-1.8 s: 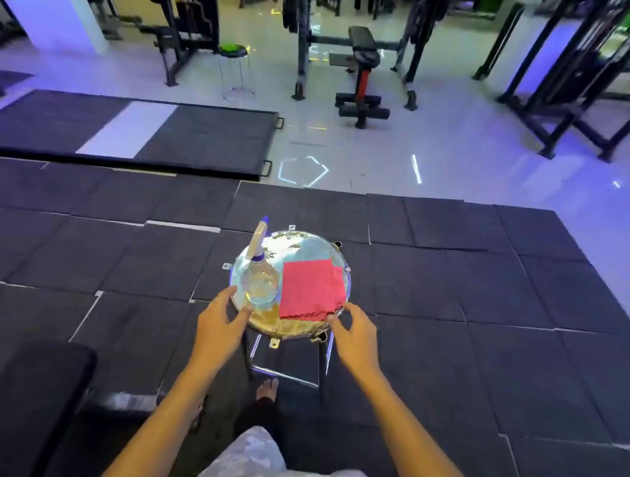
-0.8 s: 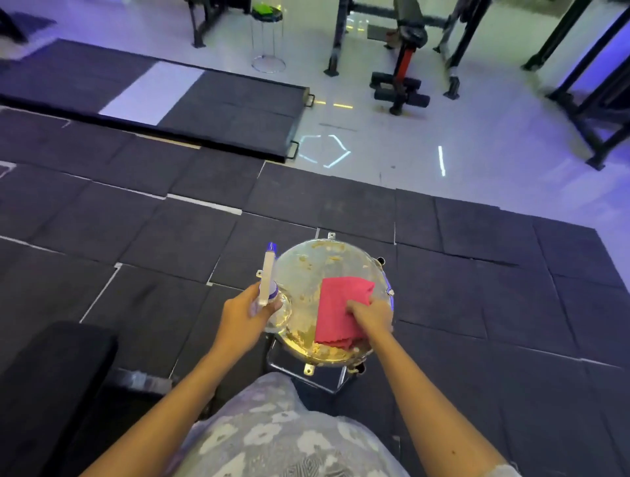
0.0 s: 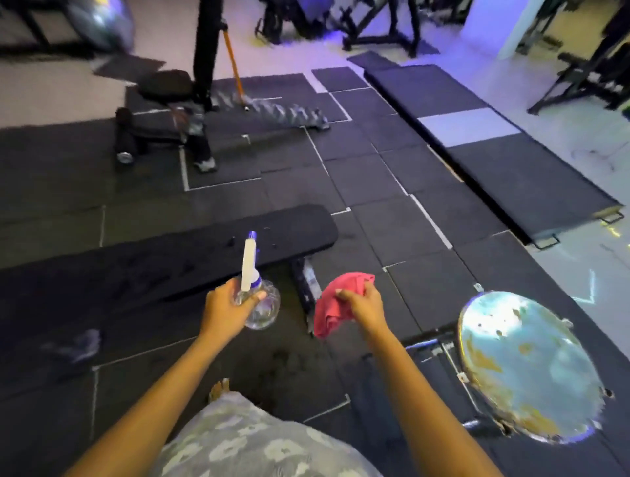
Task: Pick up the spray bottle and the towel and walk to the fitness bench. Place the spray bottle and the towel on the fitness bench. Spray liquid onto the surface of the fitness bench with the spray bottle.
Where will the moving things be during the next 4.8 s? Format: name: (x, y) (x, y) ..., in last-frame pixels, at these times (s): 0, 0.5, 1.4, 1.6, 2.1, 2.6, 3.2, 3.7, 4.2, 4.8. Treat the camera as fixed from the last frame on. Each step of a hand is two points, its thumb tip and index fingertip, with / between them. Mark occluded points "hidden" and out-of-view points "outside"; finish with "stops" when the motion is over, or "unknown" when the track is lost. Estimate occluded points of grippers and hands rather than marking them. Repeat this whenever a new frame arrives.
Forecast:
clear spray bottle with white and blue nozzle: (257, 292) (98, 260) (128, 237) (135, 241) (193, 223) (225, 227) (219, 215) (238, 245) (248, 237) (306, 231)
pink towel: (339, 302) (211, 256) (168, 238) (177, 244) stops
left hand: (262, 293)/(252, 283) (112, 265)/(105, 253) (139, 241)/(132, 244) (142, 244)/(139, 250) (204, 231)/(200, 222) (223, 226)/(224, 222) (208, 250)/(209, 243) (214, 252)/(210, 243) (231, 242)/(229, 235) (288, 233)/(290, 222)
right hand: (336, 293)/(346, 290) (207, 257)/(217, 252) (177, 236)/(180, 234) (200, 245)/(202, 241) (222, 250)/(221, 240) (228, 247)/(240, 235) (219, 219)/(223, 202) (229, 248)/(225, 242) (243, 234)/(245, 237) (304, 226)/(306, 225)

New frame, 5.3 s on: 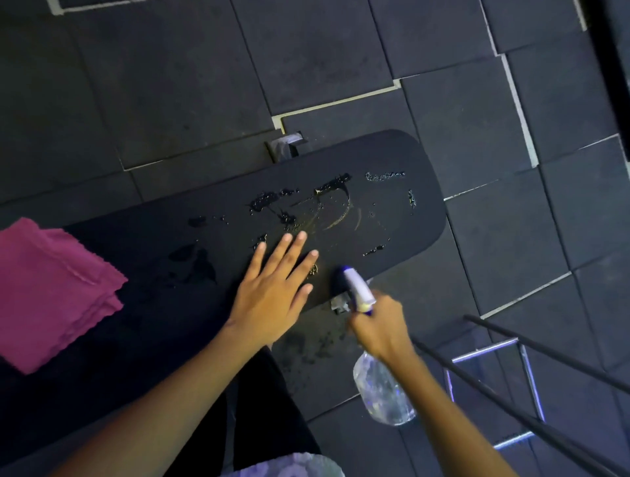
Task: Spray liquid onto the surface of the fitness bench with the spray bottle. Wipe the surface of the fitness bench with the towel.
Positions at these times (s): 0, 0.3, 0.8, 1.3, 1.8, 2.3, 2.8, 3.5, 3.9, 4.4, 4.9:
clear spray bottle with white and blue nozzle: (377, 354) (303, 393) (167, 403) outside (33, 417) (14, 427) stops
pink towel: (49, 292) (49, 292) (49, 292) (49, 292) (49, 292) (49, 292) (59, 287) (184, 260) (195, 240) (241, 232) (237, 209)
left hand: (306, 284)/(309, 252) (201, 309)/(199, 276) (49, 374)/(55, 339) outside outside/(5, 398) (45, 453)/(35, 421) (186, 401)/(158, 379) (186, 352)/(167, 326) (172, 333)/(153, 308) (179, 311)/(147, 287) (186, 310)/(152, 283)
right hand: (360, 319)/(361, 321) (279, 355)/(286, 356) (146, 402)/(102, 362) outside (20, 453)/(21, 364) (57, 299)/(110, 247) (93, 284)/(114, 280) (179, 272)/(184, 216) (164, 277)/(135, 241) (217, 251)/(206, 209) (205, 223)/(195, 180)

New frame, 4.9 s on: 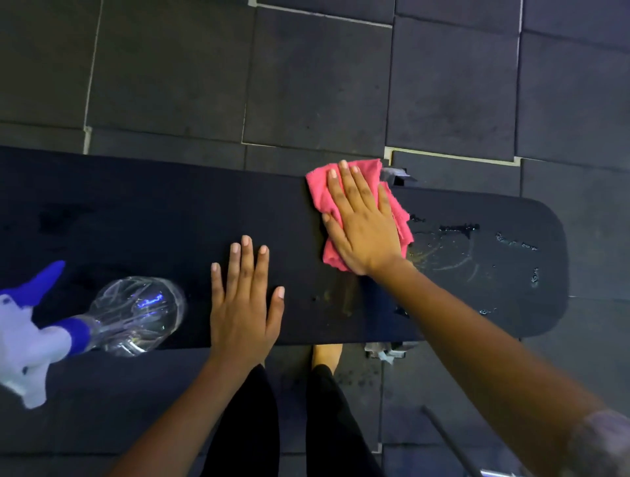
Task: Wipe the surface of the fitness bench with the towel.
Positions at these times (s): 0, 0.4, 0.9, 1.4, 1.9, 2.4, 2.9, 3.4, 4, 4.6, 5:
pink towel: (358, 214) (394, 271) (394, 239) (404, 211) (419, 214) (439, 263) (460, 258) (470, 228) (487, 217) (510, 225) (521, 267)
left hand: (278, 287)/(259, 248) (320, 273)/(304, 234) (321, 274)/(305, 234) (336, 273)/(314, 231) (362, 256)/(353, 219) (362, 256)/(352, 219) (361, 257)/(351, 219) (421, 271)/(413, 231) stops
right hand: (328, 215)/(336, 174) (364, 274)/(377, 235) (365, 239)/(382, 202) (375, 192)/(398, 164) (394, 194)/(419, 169) (412, 266)/(426, 235) (420, 266)/(430, 224) (434, 214)/(453, 183) (457, 198)/(485, 174) (486, 204)/(515, 181) (496, 247)/(524, 225)

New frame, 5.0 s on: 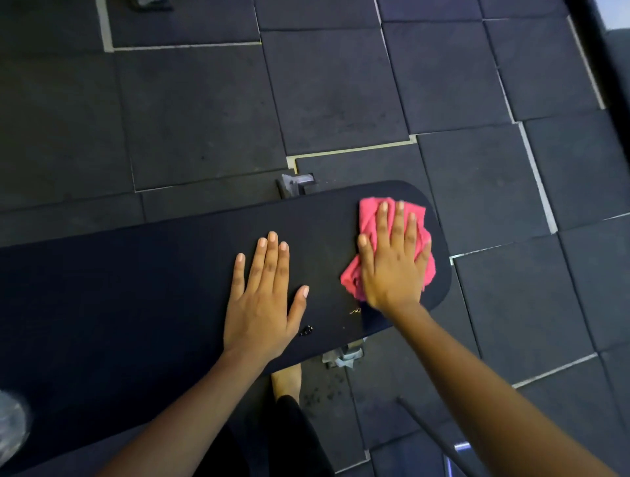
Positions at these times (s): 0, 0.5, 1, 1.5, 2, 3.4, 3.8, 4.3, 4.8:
pink towel: (390, 250) (412, 268) (415, 271) (400, 275) (335, 296) (333, 303) (287, 303) (224, 319) (165, 363)
left hand: (301, 286)/(278, 245) (301, 286)/(278, 244) (302, 286)/(279, 244) (269, 301)/(258, 262) (237, 324)/(226, 280) (205, 330)/(189, 289) (144, 364)/(120, 323) (125, 400)/(97, 362) (102, 439)/(87, 397)
right hand: (367, 236)/(388, 206) (390, 261)/(411, 229) (396, 262)/(418, 235) (378, 262)/(405, 236) (305, 291)/(324, 255) (313, 297)/(325, 263) (262, 299)/(273, 264) (185, 306)/(203, 267) (127, 392)/(120, 348)

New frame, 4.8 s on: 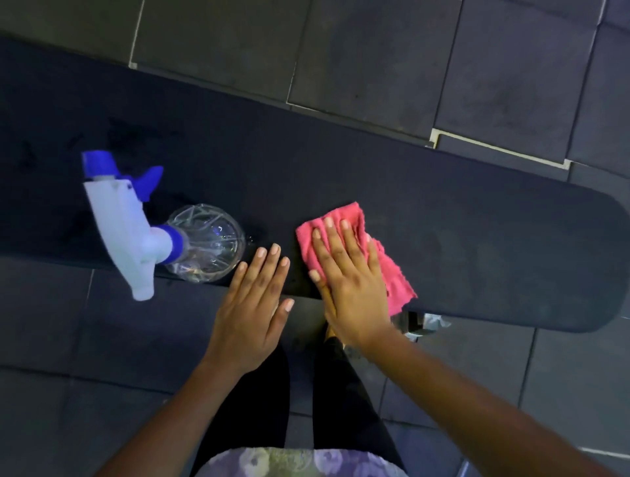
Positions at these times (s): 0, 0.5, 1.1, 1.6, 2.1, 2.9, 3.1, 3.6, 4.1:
clear spray bottle with white and blue nozzle: (172, 239) (172, 239) (172, 239) (172, 239) (172, 239) (184, 216) (135, 198) (66, 183) (13, 169)
pink towel: (354, 260) (344, 232) (323, 261) (320, 269) (310, 230) (307, 248) (301, 239) (266, 250) (242, 239)
left hand: (288, 293)/(281, 255) (273, 300)/(267, 263) (265, 308)/(258, 270) (241, 314)/(245, 284) (194, 290)/(176, 249) (225, 251)/(165, 201) (195, 235)/(123, 183) (159, 223)/(92, 193) (124, 205)/(55, 176)
right hand: (318, 267)/(320, 230) (318, 229)/(319, 193) (295, 276)/(291, 238) (289, 275)/(292, 238) (280, 218)/(289, 182) (275, 249)/(278, 211) (267, 237)/(273, 199) (233, 264)/(226, 220) (214, 250)/(207, 203)

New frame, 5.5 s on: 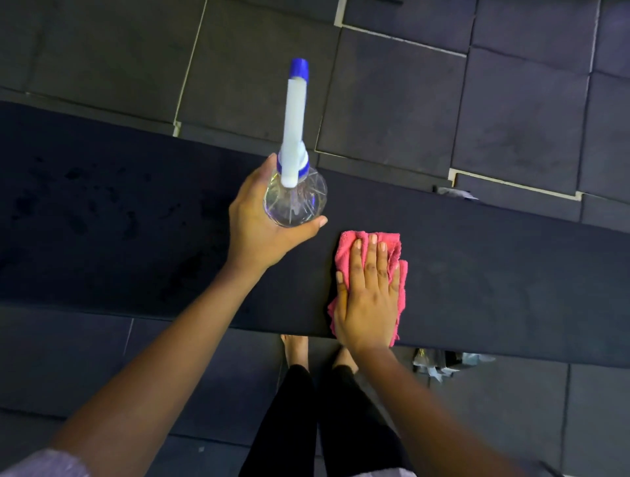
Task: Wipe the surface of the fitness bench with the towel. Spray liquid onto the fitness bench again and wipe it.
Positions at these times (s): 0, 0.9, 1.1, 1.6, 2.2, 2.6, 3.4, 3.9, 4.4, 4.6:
clear spray bottle with white and blue nozzle: (294, 172) (295, 178) (295, 178) (302, 180) (303, 200) (279, 283) (41, 228) (180, 293) (278, 345) (274, 278)
pink towel: (369, 285) (376, 272) (370, 264) stops
left hand: (324, 216)/(277, 166) (284, 291)/(254, 246) (277, 284)/(253, 245) (250, 276)/(244, 240) (223, 256)/(222, 223) (208, 233)/(209, 198) outside (84, 259)/(80, 227) (172, 272)/(168, 238) (208, 271)/(208, 240)
right hand: (345, 271)/(362, 240) (337, 257)/(366, 222) (325, 237)/(368, 196) (273, 175)/(311, 110) (273, 187)/(286, 139) (249, 238)/(245, 241) outside (121, 277)/(130, 270) (227, 326)/(223, 309) (239, 274)/(234, 218)

